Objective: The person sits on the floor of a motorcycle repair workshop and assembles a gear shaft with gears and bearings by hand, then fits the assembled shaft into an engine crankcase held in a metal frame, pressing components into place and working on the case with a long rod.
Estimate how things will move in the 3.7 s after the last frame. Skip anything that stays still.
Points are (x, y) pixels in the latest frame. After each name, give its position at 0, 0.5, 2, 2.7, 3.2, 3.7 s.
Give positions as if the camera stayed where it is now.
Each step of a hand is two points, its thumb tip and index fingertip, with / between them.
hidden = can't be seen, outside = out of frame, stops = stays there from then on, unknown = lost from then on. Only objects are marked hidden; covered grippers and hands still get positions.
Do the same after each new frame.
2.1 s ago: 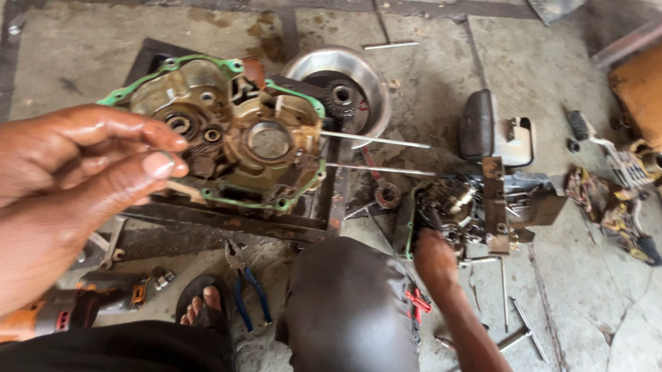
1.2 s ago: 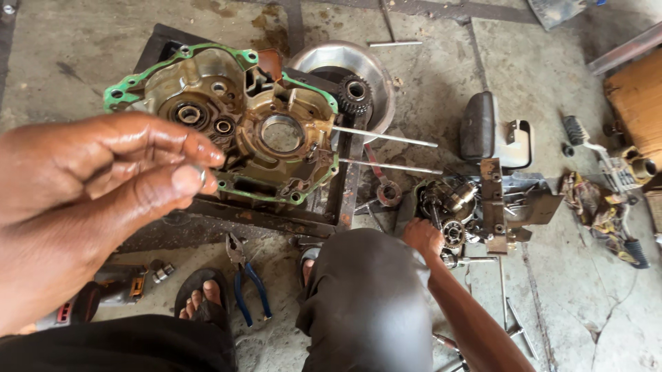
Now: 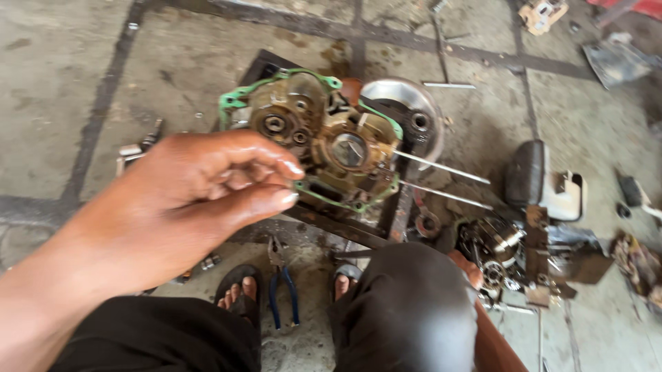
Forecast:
dark steel gear assembly: (419, 125) (419, 125) (419, 125) (419, 125) (419, 125) (426, 65)
left hand: (288, 205)/(296, 183) (304, 156)/(300, 138) (380, 148)/(369, 130) (351, 71)/(348, 56) (340, 64)/(335, 42) (351, 24)/(342, 4)
right hand: (442, 265)/(449, 267) (459, 247)/(459, 247) (458, 139)/(462, 141) (454, 227)/(442, 217) (441, 103)/(433, 60) (422, 110)/(415, 81)

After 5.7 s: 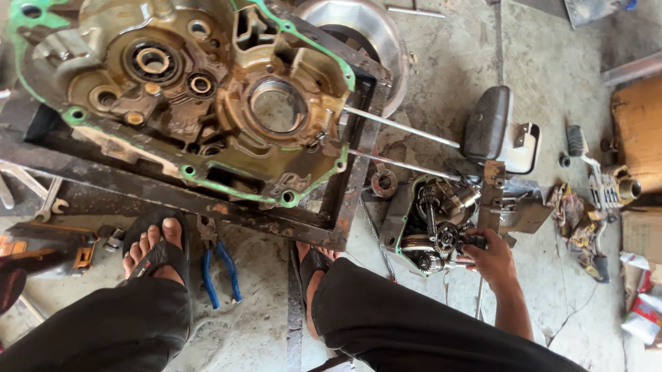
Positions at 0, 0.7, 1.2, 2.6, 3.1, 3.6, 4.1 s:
dark steel gear assembly: (471, 242) (437, 243) (406, 245) (406, 258) (418, 254) (411, 259) (407, 243)
left hand: (282, 32)/(266, 21) (300, 115)/(284, 107) (301, 260)/(284, 253) (419, 206)/(413, 201) (397, 218)/(397, 214) (418, 195)/(420, 193) (407, 232)/(406, 223)
right hand: (465, 246)/(468, 233) (432, 243)/(436, 228) (416, 239)/(412, 230) (415, 243)/(413, 233) (420, 236)/(420, 224) (415, 242)/(412, 237) (414, 235)/(415, 229)

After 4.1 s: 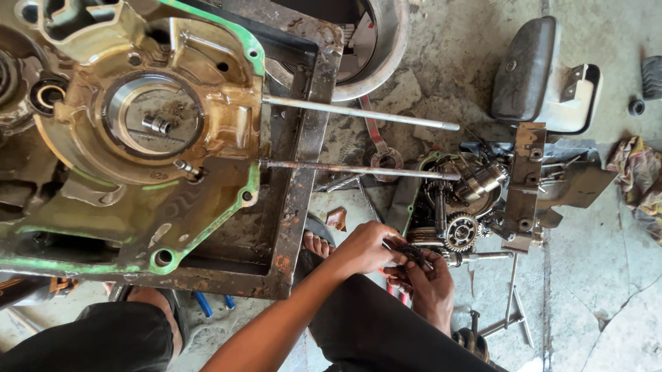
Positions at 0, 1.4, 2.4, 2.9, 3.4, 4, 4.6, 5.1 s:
left hand: (402, 261)/(403, 244) (408, 248)/(406, 227) outside outside outside outside (183, 77)/(170, 55) (223, 186)/(174, 99)
right hand: (413, 261)/(416, 251) (482, 241)/(478, 219) (231, 40)/outside unknown

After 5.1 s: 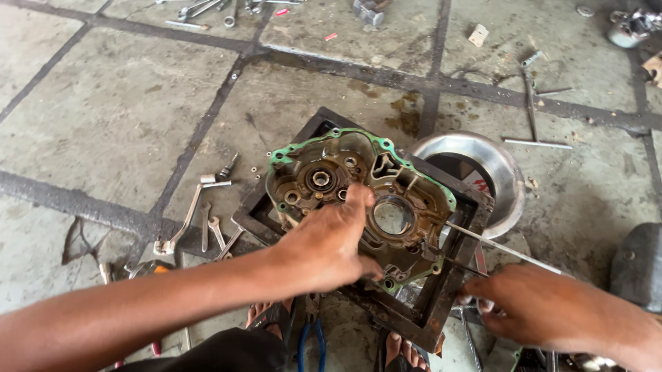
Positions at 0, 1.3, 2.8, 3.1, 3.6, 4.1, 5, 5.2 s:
left hand: (374, 266)/(362, 200) (384, 311)/(416, 274) (403, 306)/(375, 259) (396, 315)/(409, 303) (412, 307)/(400, 249) (424, 296)/(392, 268) (410, 288)/(384, 251) (399, 285)/(388, 254)
right hand: (490, 321)/(469, 295) (503, 272)/(496, 210) (500, 274)/(500, 208) (502, 280)/(501, 209) stops

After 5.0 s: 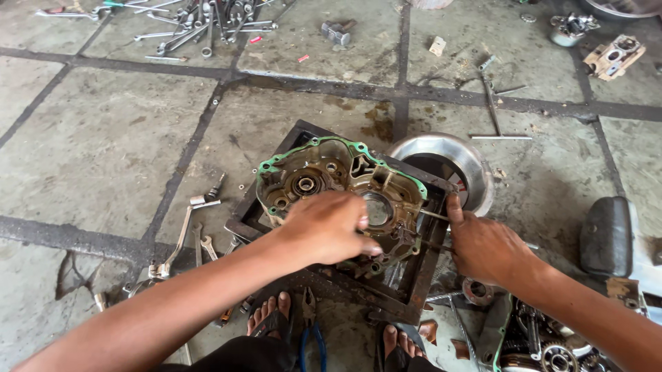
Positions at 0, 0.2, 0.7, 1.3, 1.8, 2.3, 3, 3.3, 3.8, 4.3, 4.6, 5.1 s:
left hand: (379, 254)/(357, 229) (371, 253)/(361, 232) (378, 240)/(369, 235) (380, 267)/(376, 268) (363, 277)/(353, 262) (356, 272)/(343, 238) (332, 229)/(346, 222) (290, 221)/(305, 201) (302, 225)/(318, 207) (331, 244)/(335, 226) (328, 226)/(339, 218) (325, 235)/(332, 221)
right hand: (464, 249)/(458, 191) (463, 248)/(457, 189) (463, 245)/(458, 188) (463, 247)/(457, 186) (462, 248)/(456, 186) (462, 247)/(459, 184) (470, 251)/(463, 186) (476, 251)/(466, 185) (476, 240)/(467, 184) (473, 238)/(464, 184) (474, 237)/(460, 176) (477, 238)/(463, 177)

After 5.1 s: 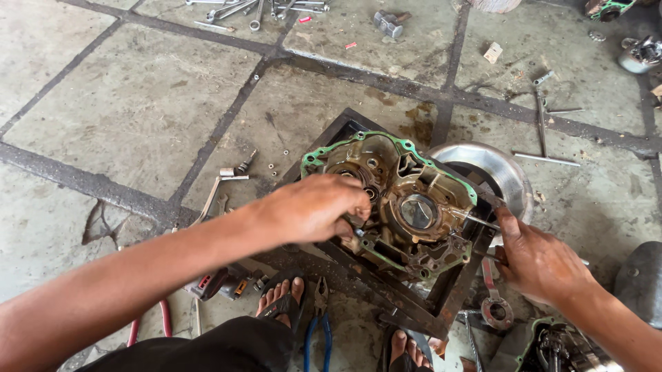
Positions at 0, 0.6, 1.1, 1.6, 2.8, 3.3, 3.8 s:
left hand: (345, 234)/(354, 222) (329, 198)/(330, 207) (339, 279)/(338, 271) (377, 278)/(377, 245) (375, 266)/(378, 259) (376, 367)/(381, 355) (431, 270)/(383, 245)

